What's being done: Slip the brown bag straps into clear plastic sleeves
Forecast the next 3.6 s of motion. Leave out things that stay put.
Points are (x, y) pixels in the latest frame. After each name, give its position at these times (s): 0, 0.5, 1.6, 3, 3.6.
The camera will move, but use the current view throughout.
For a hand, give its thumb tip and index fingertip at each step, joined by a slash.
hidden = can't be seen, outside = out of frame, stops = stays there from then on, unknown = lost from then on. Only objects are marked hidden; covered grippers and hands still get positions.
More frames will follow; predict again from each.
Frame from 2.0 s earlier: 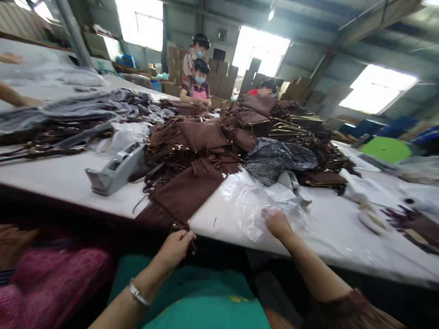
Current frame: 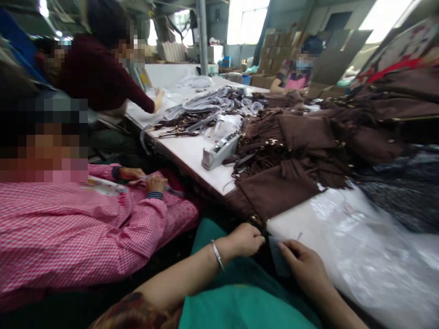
small clear plastic sleeve: (279, 256) (277, 262) (275, 260) (261, 235) (261, 226)
left hand: (264, 239)/(261, 250) (270, 238)/(269, 242) (275, 236)/(273, 241) (260, 225)/(260, 230) (263, 229)/(264, 234)
right hand: (279, 245)/(277, 251) (280, 255)/(278, 261) (277, 253)/(274, 258) (265, 234)/(262, 242) (274, 232)/(268, 231)

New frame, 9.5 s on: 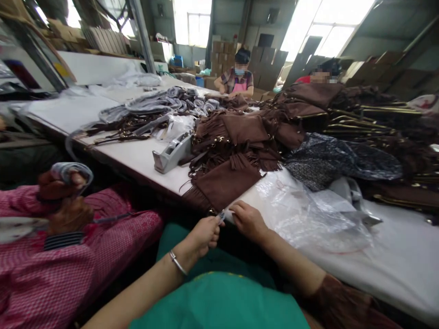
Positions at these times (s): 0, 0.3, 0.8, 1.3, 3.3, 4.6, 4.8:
left hand: (222, 214)/(222, 225) (221, 218)/(223, 228) (224, 224)/(224, 229) (223, 219)/(221, 228) unknown
right hand: (233, 215)/(228, 212) (225, 222)/(222, 221) (223, 219)/(218, 218) (221, 221)/(224, 224) (371, 224)/(367, 226) (218, 218)/(223, 227) (219, 219)/(223, 226)

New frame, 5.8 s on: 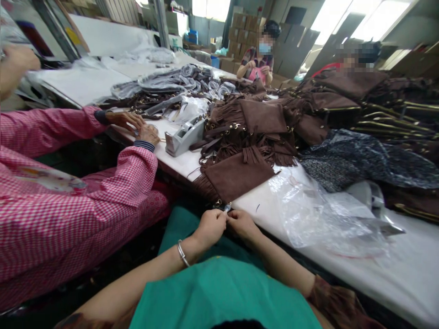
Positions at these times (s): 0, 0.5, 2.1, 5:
brown fringed bag with strap: (264, 118) (264, 118) (264, 118) (276, 106)
left hand: (226, 213)/(226, 224) (225, 215)/(226, 218) (218, 173)/(213, 177) (264, 87)/(261, 86)
right hand: (224, 217)/(225, 222) (224, 209)/(215, 207) (255, 213)/(247, 210) (249, 211)/(245, 211)

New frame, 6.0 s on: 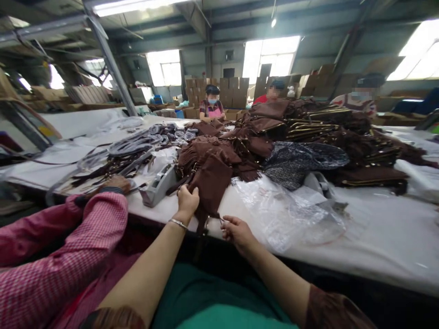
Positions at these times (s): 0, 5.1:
right hand: (222, 221)/(222, 219) (291, 170)/(292, 168)

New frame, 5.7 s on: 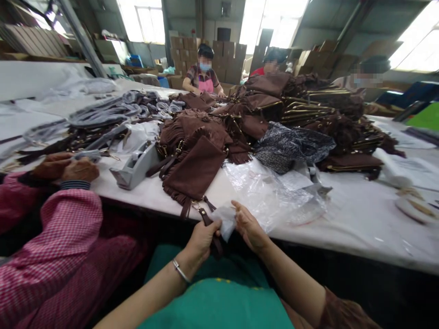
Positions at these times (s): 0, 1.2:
small clear plastic sleeve: (225, 219) (234, 211)
left hand: (223, 220)/(219, 225) (229, 217)/(228, 217)
right hand: (235, 213)/(232, 203) (237, 191)/(234, 200)

